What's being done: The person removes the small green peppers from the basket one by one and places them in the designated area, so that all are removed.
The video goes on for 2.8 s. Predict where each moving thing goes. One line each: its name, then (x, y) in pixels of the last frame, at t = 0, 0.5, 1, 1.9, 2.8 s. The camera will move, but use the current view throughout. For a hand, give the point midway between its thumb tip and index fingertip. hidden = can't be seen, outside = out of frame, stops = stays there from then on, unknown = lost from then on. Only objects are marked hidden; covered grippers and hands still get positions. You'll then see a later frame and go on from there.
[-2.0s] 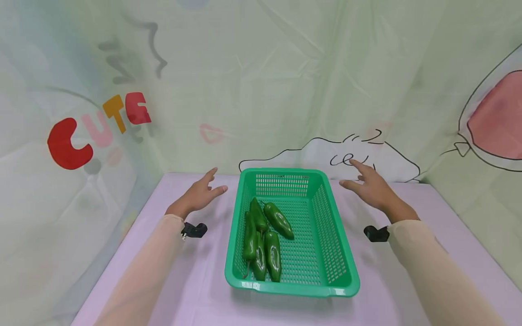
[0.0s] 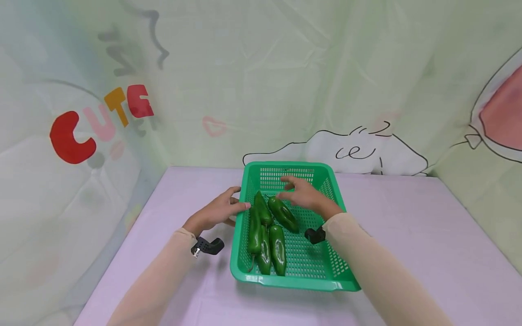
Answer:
small green pepper: (283, 215) (283, 215) (284, 215) (285, 211) (298, 199)
left hand: (259, 195) (262, 203) stops
right hand: (290, 186) (289, 196) (289, 204) (292, 202) (307, 190)

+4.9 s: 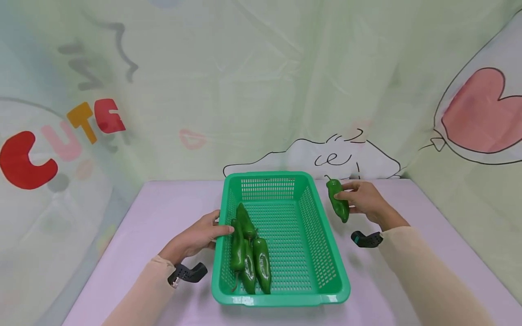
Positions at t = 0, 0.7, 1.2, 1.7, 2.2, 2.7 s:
small green pepper: (338, 200) (336, 214) (335, 218) stops
right hand: (348, 192) (347, 207) (348, 210) (347, 212) (348, 211) (350, 204)

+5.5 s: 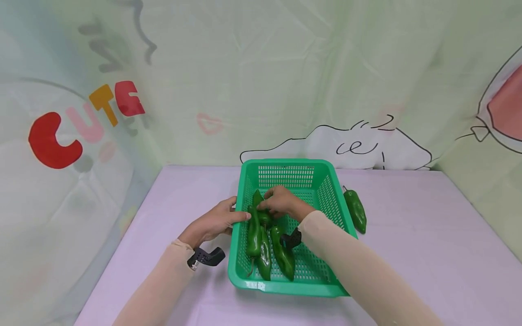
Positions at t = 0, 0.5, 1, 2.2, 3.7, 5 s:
small green pepper: (261, 209) (261, 208) (261, 207) (272, 194) (316, 180) (359, 178)
right hand: (273, 201) (272, 202) (271, 202) (284, 190) (329, 178) (373, 175)

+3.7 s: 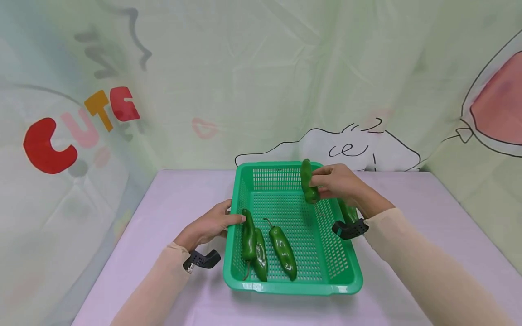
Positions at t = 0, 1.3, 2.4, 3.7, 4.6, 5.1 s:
small green pepper: (308, 182) (350, 179) (363, 192) (363, 205) stops
right hand: (321, 179) (363, 176) (376, 190) (377, 204) (381, 203) (385, 200)

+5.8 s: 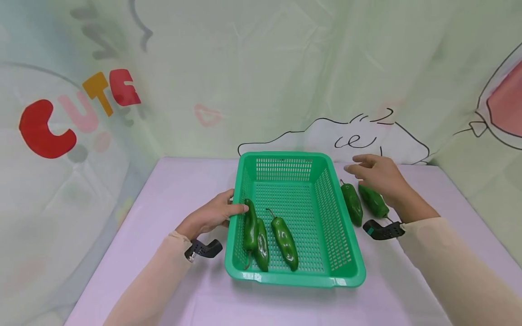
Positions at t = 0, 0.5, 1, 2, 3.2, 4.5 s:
small green pepper: (285, 243) (285, 243) (285, 243) (285, 243) (285, 241) (294, 216)
right hand: (361, 161) (321, 170) (301, 192) (290, 220) (287, 225) (299, 196)

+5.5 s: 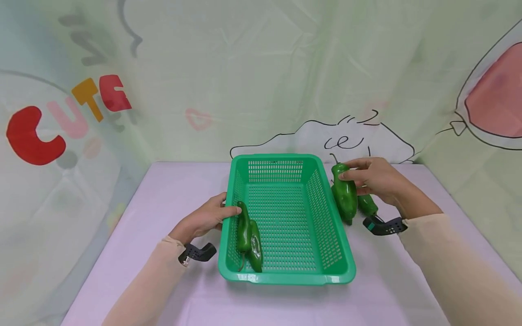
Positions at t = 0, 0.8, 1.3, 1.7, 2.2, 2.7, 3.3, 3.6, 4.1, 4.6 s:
small green pepper: (345, 192) (381, 188) (386, 191) (383, 195) (378, 201) stops
right hand: (351, 172) (389, 171) (396, 176) (393, 182) (387, 187) (387, 189) (391, 177) (382, 164) (329, 157) (280, 180)

